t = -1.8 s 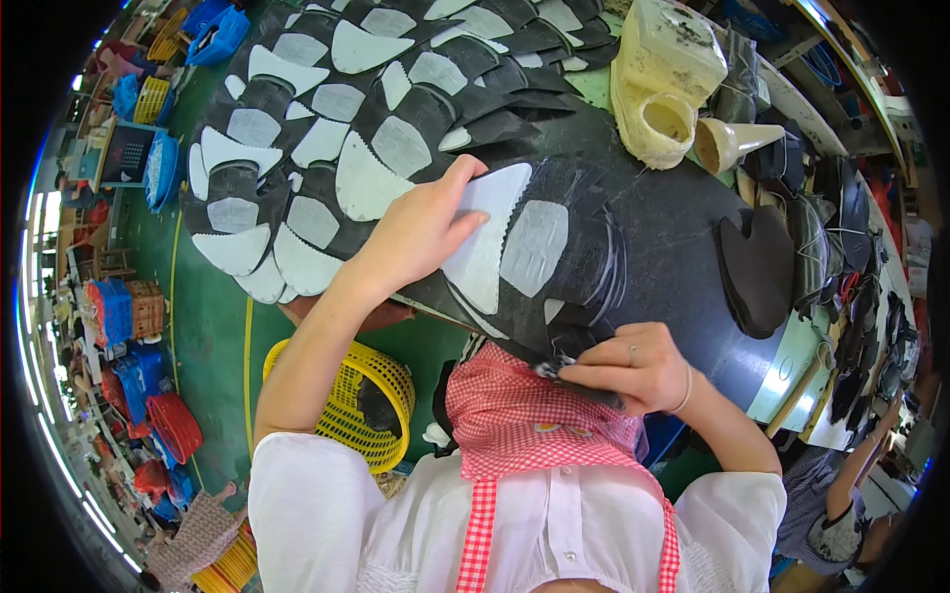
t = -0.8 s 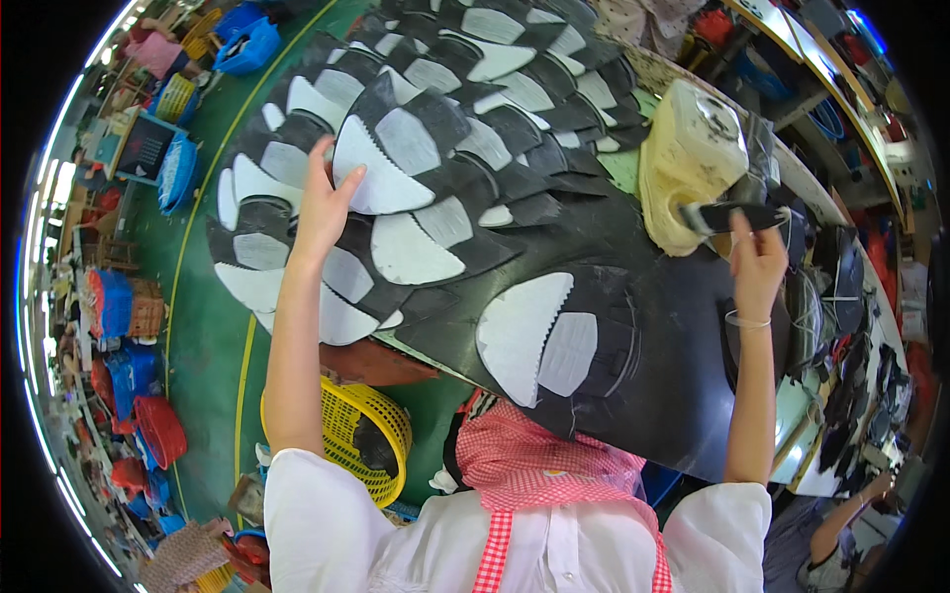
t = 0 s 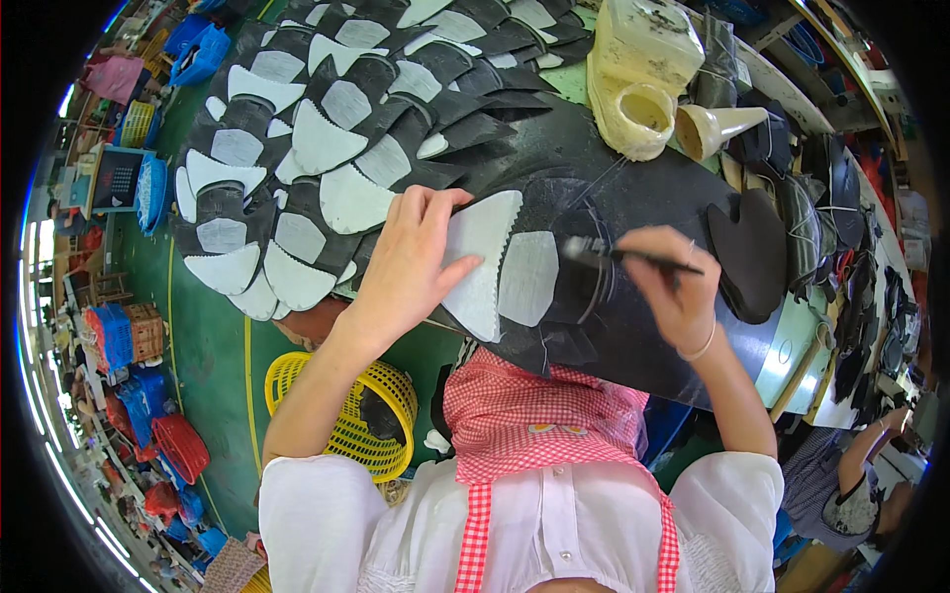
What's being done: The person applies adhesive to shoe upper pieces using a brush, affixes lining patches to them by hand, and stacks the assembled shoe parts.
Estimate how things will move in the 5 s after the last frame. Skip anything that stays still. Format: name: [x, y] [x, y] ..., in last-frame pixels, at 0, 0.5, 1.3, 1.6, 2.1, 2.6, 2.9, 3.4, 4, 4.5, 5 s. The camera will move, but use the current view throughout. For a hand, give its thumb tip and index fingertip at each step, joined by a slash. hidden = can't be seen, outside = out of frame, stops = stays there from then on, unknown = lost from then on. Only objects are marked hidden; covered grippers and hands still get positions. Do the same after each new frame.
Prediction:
black glue brush: [626, 256] [580, 269] [703, 125] [686, 156] [594, 319] [616, 273] [564, 375] [602, 164] [683, 120] [602, 165] [643, 230]
black shoe upper with white patches: [528, 277] [528, 277] [309, 215] stops
black shoe upper with white patches: hidden hidden [527, 267] [527, 267] [527, 267] [527, 267] [527, 267] [518, 256] outside outside outside
left hand: [469, 260]/[461, 198] [478, 255]/[456, 207] [284, 253]/[249, 241] [460, 280]/[445, 213] [481, 265]/[472, 205] [461, 225]/[452, 181] [468, 227]/[461, 181] [466, 226]/[468, 180] outside [487, 276]/[488, 214] [458, 228]/[453, 194]
right hand: [612, 288]/[614, 270] [605, 288]/[581, 274] [698, 135]/[699, 125] [690, 151]/[701, 176] [598, 324]/[590, 306] [616, 283]/[603, 266] [593, 356]/[561, 353] [604, 165]/[618, 165] [685, 128]/[691, 117] [588, 187]/[611, 196] [636, 242]/[633, 228]

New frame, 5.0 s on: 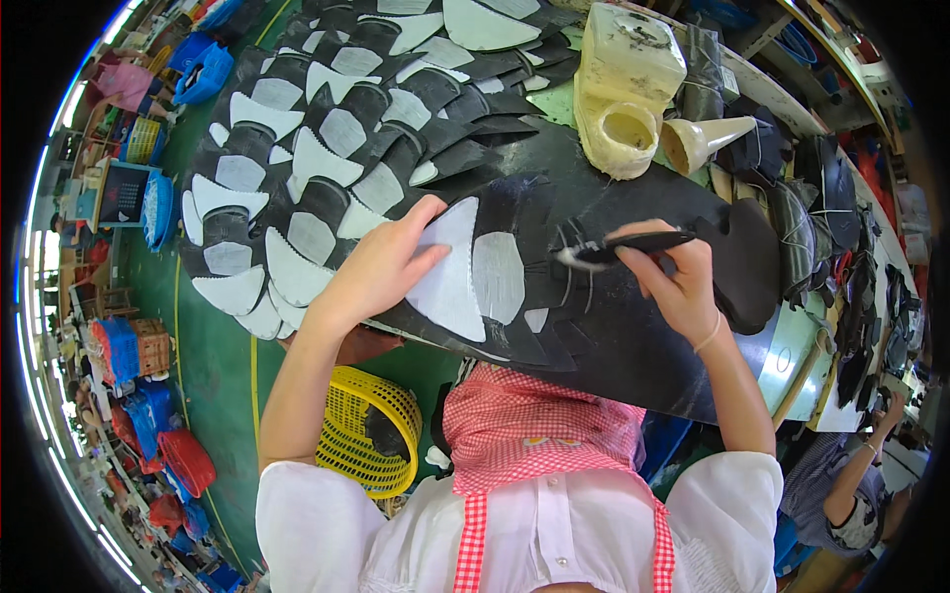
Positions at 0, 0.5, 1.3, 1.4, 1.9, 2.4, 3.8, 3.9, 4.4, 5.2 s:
black glue brush: [626, 246] [553, 261] [521, 335] [517, 343] [675, 132] [572, 183] [575, 175] [606, 161] [691, 130] [608, 256]
black shoe upper with white patches: [497, 277] [497, 277] [497, 277] [503, 274] [444, 40] [461, 54] stops
black shoe upper with white patches: hidden hidden hidden hidden [523, 291] [523, 291] [514, 273] [517, 276] [431, 108] [431, 108]
left hand: [447, 252]/[442, 219] [451, 239]/[451, 207] [456, 241]/[454, 206] [459, 243]/[458, 208] [390, 63]/[375, 49] [457, 292]/[458, 230] [450, 245]/[451, 209] [450, 244]/[451, 209] [394, 164]/[382, 125] [462, 282]/[456, 226]
right hand: [620, 258]/[616, 245] [577, 281]/[553, 267] [553, 269]/[530, 251] [564, 346]/[523, 338] [666, 143]/[675, 140] [562, 207]/[573, 201] [579, 189]/[591, 184] [605, 166]/[617, 165] [679, 134]/[692, 156] [615, 265]/[606, 251]

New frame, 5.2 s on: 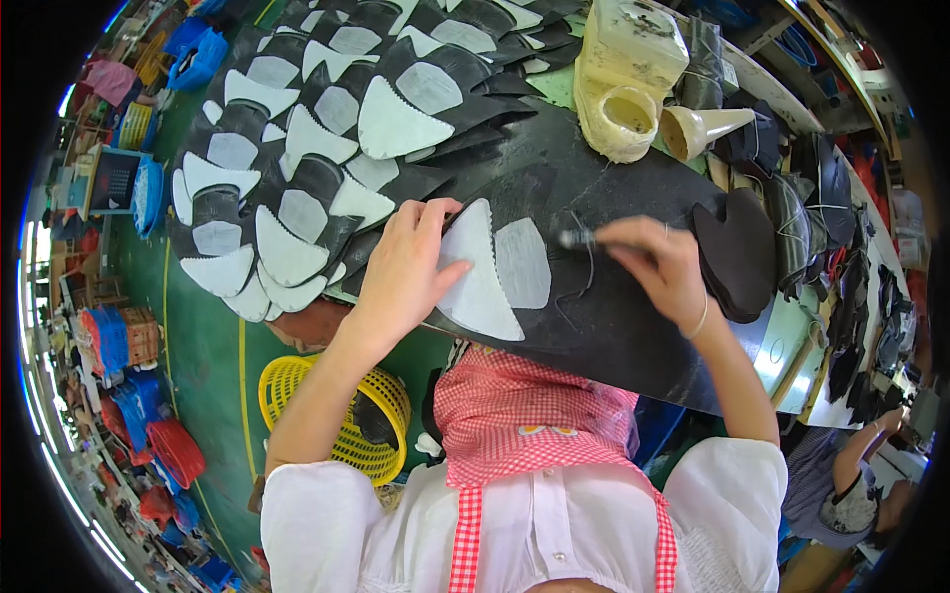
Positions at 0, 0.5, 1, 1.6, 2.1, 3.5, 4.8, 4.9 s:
black glue brush: [606, 240] [589, 358] [582, 354] [700, 122] [537, 268] [659, 259] [559, 319] [611, 227]
black shoe upper with white patches: hidden hidden hidden [520, 266] [520, 266] [297, 31] [306, 6] [306, 6]
left hand: [457, 264]/[452, 206] [462, 262]/[453, 210] [464, 262]/[456, 217] [381, 227]/[366, 194] [465, 278]/[455, 217] [264, 75]/[244, 62] [463, 289]/[466, 234] [462, 287]/[467, 232]
right hand: [612, 250]/[604, 235] [623, 343]/[585, 341] [587, 349]/[574, 335] [687, 126]/[689, 138] [551, 268]/[547, 249] [665, 259]/[656, 251] [564, 297]/[557, 286] [601, 253]/[596, 242]

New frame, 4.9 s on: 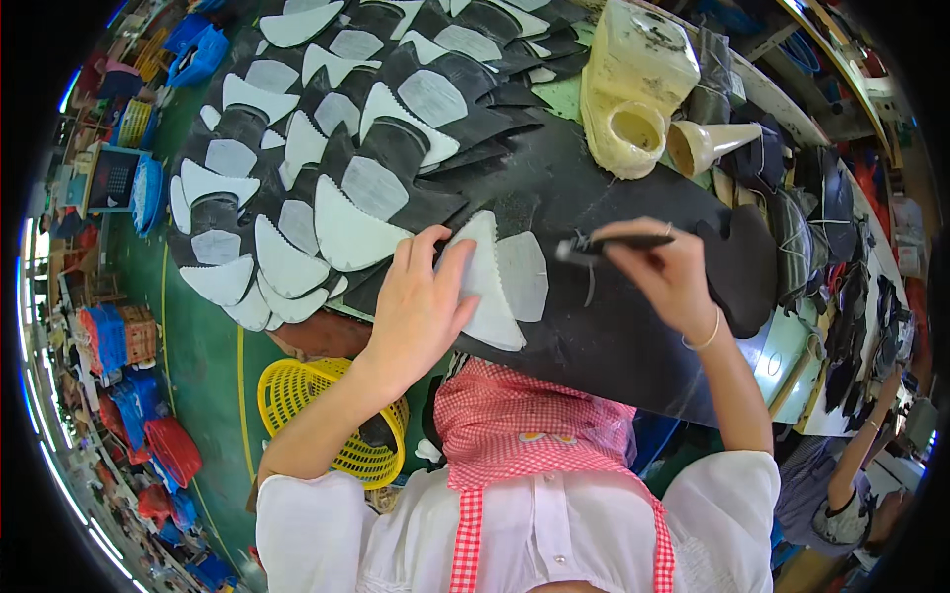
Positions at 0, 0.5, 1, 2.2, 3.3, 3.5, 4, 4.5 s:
black glue brush: [616, 243] [562, 246] [567, 176] [668, 126] hidden hidden hidden hidden
yellowed plastic glue pot: [637, 86] [637, 86] [637, 86] [637, 86] [637, 86] [641, 90] [531, 44] [417, 154]
cream funnel-shaped cap: [705, 144] [705, 144] [705, 144] [705, 144] [650, 104] [637, 101] [438, 9] [290, 63]
left hand: [465, 299]/[471, 245] [464, 294]/[472, 241] [468, 285]/[460, 213] [289, 112]/[284, 78] [599, 74]/[618, 9] [617, 86]/[650, 23] [503, 55]/[500, 3] [357, 128]/[423, 138]
right hand: [605, 269]/[601, 259] [579, 252]/[556, 240] [576, 189]/[582, 174] [663, 130]/[691, 136] [674, 91]/[685, 97] [623, 113]/[656, 114] [636, 329]/[640, 314] [637, 373]/[632, 369]

